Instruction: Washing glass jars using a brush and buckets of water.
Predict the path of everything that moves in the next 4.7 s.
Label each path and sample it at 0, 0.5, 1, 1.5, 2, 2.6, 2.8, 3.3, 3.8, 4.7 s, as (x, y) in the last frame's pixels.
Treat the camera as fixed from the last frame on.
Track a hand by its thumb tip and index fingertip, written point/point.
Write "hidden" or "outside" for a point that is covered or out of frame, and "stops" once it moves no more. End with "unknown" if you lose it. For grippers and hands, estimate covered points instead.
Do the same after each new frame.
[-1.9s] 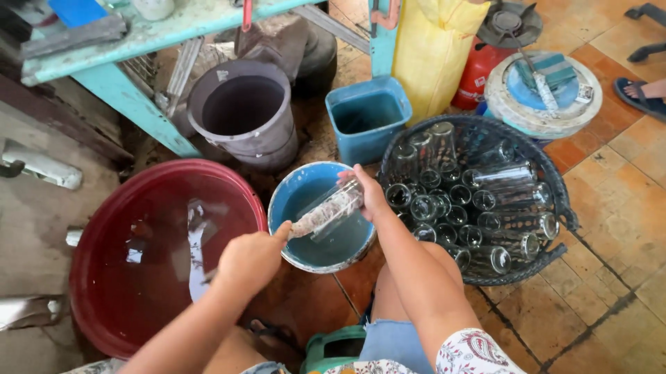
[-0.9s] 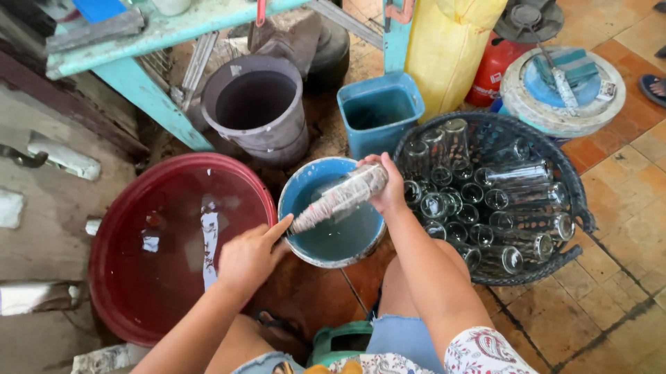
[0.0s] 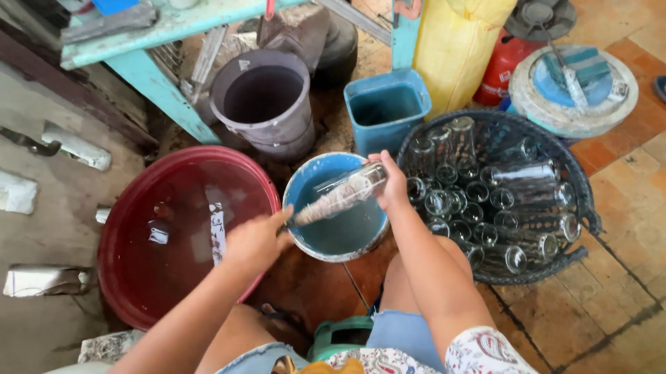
clear glass jar: (352, 187) (373, 175) (371, 177) (399, 168) (381, 169) (366, 186) (367, 182) (339, 217) (344, 176) (365, 169)
cloth-wrapped bottle brush: (327, 206) (359, 208) (356, 210) (361, 217) (319, 212) (322, 203) (301, 207) (289, 206) (286, 224) (298, 239)
left hand: (291, 237)/(294, 222) (338, 249)/(349, 247) (341, 268)/(345, 263) (319, 263)/(323, 236) (288, 267)/(291, 236) (298, 246)/(301, 222) (284, 246)/(285, 229) (273, 248)/(272, 231) (268, 275)/(267, 254) (263, 298)/(265, 275)
right hand: (386, 152)/(370, 158) (405, 162)/(369, 154) (399, 163)/(367, 152) (434, 160)/(395, 136) (409, 148)/(392, 140) (377, 160)/(374, 159) (356, 171)/(384, 163) (354, 192)/(356, 212) (331, 182)/(353, 159) (403, 149)/(377, 151)

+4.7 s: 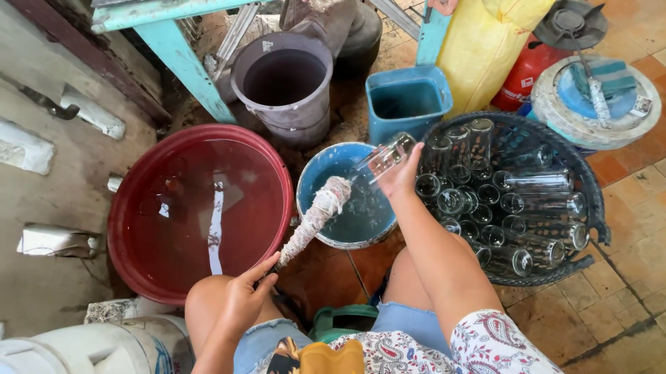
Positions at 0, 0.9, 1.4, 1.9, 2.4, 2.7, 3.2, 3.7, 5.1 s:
cloth-wrapped bottle brush: (312, 222) (364, 189) (362, 178) (371, 194) (368, 183) (361, 185) (358, 182) (358, 180) (373, 184)
left hand: (275, 276)/(277, 254) (330, 231)/(337, 217) (330, 221)/(333, 199) (331, 240)/(341, 220) (328, 232)/(339, 214) (326, 232)/(336, 211) (324, 223)/(334, 205) (323, 224)/(333, 204) (331, 237)/(340, 214)
right hand: (424, 143)/(396, 143) (415, 140)/(371, 141) (419, 131)/(387, 128) (419, 127)/(375, 129) (401, 131)/(378, 123) (370, 144)/(394, 126) (376, 140)/(390, 128) (364, 138)/(390, 120) (418, 135)/(384, 122)

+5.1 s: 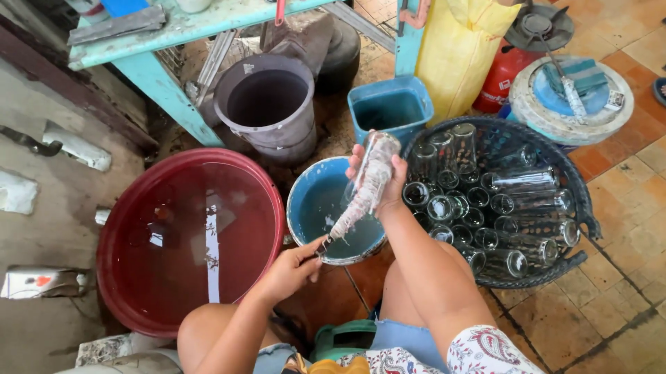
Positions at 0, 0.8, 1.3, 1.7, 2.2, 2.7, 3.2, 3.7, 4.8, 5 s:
clear glass jar: (371, 172) (373, 171) (380, 161) (376, 169) (363, 172) (360, 177) (362, 174) (358, 194) (343, 208) (350, 214)
cloth-wrapped bottle brush: (358, 204) (353, 202) (290, 204) (338, 216) (309, 189) (313, 207) (300, 215) (283, 221) (285, 243) (283, 243)
left hand: (318, 261)/(327, 236) (310, 257)/(315, 235) (268, 274)/(265, 249) (302, 284)/(309, 256) (293, 252)/(293, 229) (292, 268)/(292, 242) (287, 283)/(283, 256) (277, 279)/(270, 257) (274, 292)/(270, 282) (275, 292)/(272, 287)
right hand: (398, 152)/(364, 142) (397, 152)/(378, 141) (392, 145)/(403, 137) (384, 153)/(396, 148) (376, 152)/(383, 150) (380, 155)/(363, 156) (366, 158)/(382, 153) (346, 193)/(371, 178) (331, 221)/(348, 187) (337, 232)/(360, 190)

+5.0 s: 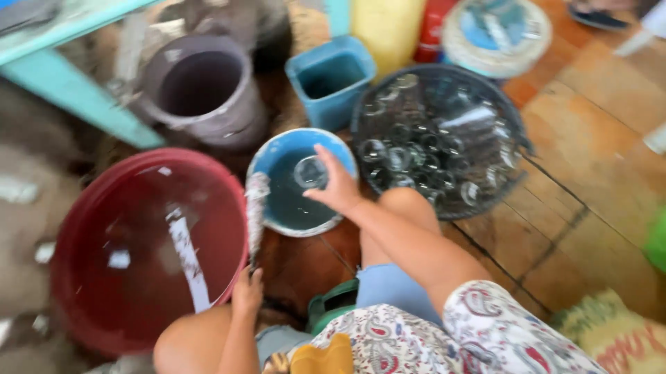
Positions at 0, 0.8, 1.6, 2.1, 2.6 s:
clear glass jar: (311, 173) (434, 89) (438, 153) (431, 159) (433, 159)
left hand: (258, 269)/(254, 266) (257, 266)/(257, 261) (260, 260)/(260, 255) stops
right hand: (303, 194)/(316, 147) (410, 109)/(457, 69) (426, 163)/(448, 138) (418, 169)/(440, 143) (420, 171)/(444, 139)

